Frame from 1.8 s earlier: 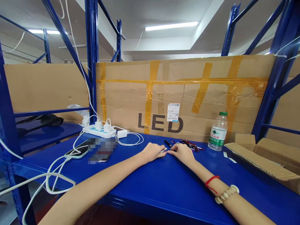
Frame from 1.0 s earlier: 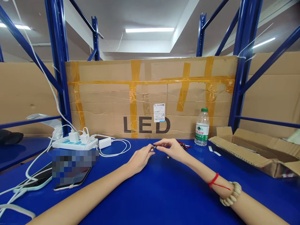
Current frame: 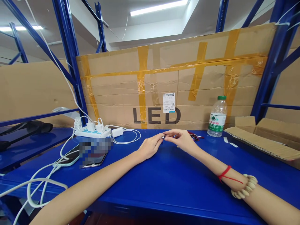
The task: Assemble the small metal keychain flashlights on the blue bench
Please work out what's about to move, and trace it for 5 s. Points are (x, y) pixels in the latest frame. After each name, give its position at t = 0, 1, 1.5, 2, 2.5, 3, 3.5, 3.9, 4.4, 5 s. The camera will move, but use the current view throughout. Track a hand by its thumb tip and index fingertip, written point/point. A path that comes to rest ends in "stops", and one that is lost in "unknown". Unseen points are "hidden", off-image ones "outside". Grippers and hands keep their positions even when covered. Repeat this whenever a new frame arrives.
purple flashlight tube: (164, 136) (163, 137) (164, 141) (164, 143) (163, 141) (163, 141) stops
left hand: (162, 139)/(166, 138) (163, 140)/(167, 137) (164, 143)/(165, 143) (165, 144)/(164, 146) (164, 142)/(163, 145) (163, 142)/(168, 137) (164, 142)/(165, 142) (163, 141)/(164, 142) (163, 140)/(164, 140) (165, 143)/(163, 140)
right hand: (164, 139)/(162, 135) (166, 138)/(164, 137) (167, 142)/(167, 142) (166, 144)/(168, 145) (165, 142)/(169, 144) (165, 140)/(166, 143) (164, 140)/(165, 143) (164, 138)/(165, 143) (177, 135)/(176, 134) (175, 142)/(174, 142)

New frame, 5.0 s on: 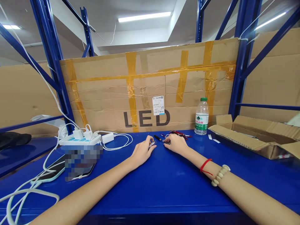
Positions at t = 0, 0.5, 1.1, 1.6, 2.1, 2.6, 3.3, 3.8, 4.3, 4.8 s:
purple flashlight tube: (152, 143) (152, 144) (149, 142) (145, 140) (148, 139) (149, 140) (150, 140) (152, 140) (150, 138) (150, 141)
small metal tail cap with key ring: hidden hidden (159, 140) (152, 142) (154, 144) (156, 145) (156, 134) (153, 136) (152, 136) hidden
left hand: (156, 145)/(154, 142) (155, 145)/(154, 146) (153, 142)/(152, 145) (151, 139)/(148, 142) (152, 141)/(150, 142) (153, 142)/(151, 144) (153, 140)/(153, 143) (154, 141)/(154, 145) (152, 139)/(153, 143) (154, 144)/(153, 141)
right hand: (166, 144)/(165, 143) (166, 144)/(163, 143) (162, 141)/(159, 140) (156, 143)/(153, 144) (154, 146)/(152, 145) (155, 146)/(156, 147) (158, 136)/(157, 139) (156, 138)/(151, 137) (155, 138)/(150, 136) (153, 142)/(149, 141)

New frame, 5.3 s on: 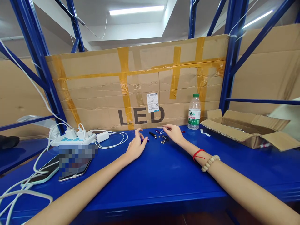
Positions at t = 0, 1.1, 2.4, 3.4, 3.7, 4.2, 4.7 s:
black flashlight tube: (152, 134) (152, 134) (146, 137) (150, 144) (152, 146) stops
left hand: (146, 137)/(143, 131) (145, 140)/(144, 134) (146, 138)/(147, 139) (148, 140)/(151, 138) (155, 147)/(153, 147) (155, 149)/(149, 151) (154, 149)/(148, 151)
right hand: (164, 128)/(162, 127) (152, 141)/(151, 137) (149, 135)/(147, 133) (159, 138)/(159, 136) (159, 139)/(158, 138) (157, 140)/(155, 137) (156, 141)/(153, 140)

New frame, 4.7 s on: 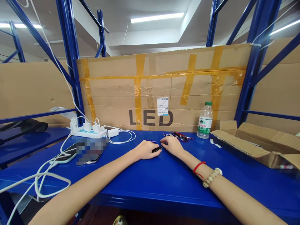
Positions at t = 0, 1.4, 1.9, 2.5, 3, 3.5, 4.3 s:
black flashlight tube: (157, 149) (153, 144) (152, 143) (152, 145) stops
left hand: (160, 150)/(154, 152) (157, 143)/(151, 149) (157, 141)/(152, 145) (156, 144)/(153, 147) stops
right hand: (163, 143)/(160, 142) (158, 135)/(157, 136) (156, 137)/(156, 139) (155, 141)/(156, 143) (157, 138)/(157, 140) (165, 135)/(168, 144) (166, 142)/(166, 144)

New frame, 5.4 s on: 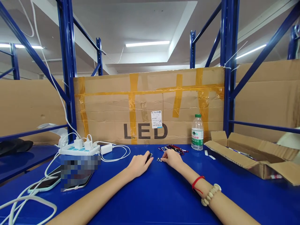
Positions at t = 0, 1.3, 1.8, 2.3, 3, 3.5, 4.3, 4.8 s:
left hand: (153, 157)/(149, 158) (151, 158)/(150, 157) (151, 157)/(149, 157) (155, 160)/(156, 161) (152, 156)/(151, 154) (150, 155)/(149, 154) (152, 157)/(150, 156) (151, 159)/(150, 158)
right hand: (162, 160)/(162, 160) (149, 155)/(152, 158) (158, 156)/(159, 157) (160, 162)/(160, 161) (152, 151)/(152, 153) (154, 151)/(152, 151) (156, 161)/(154, 159) (158, 162)/(155, 160)

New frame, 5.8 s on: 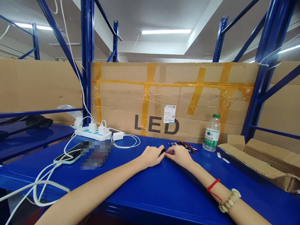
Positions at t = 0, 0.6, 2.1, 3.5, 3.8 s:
left hand: (165, 153)/(163, 151) (166, 156)/(164, 152) (167, 156)/(166, 153) (161, 149)/(157, 144) (156, 147)/(153, 144)

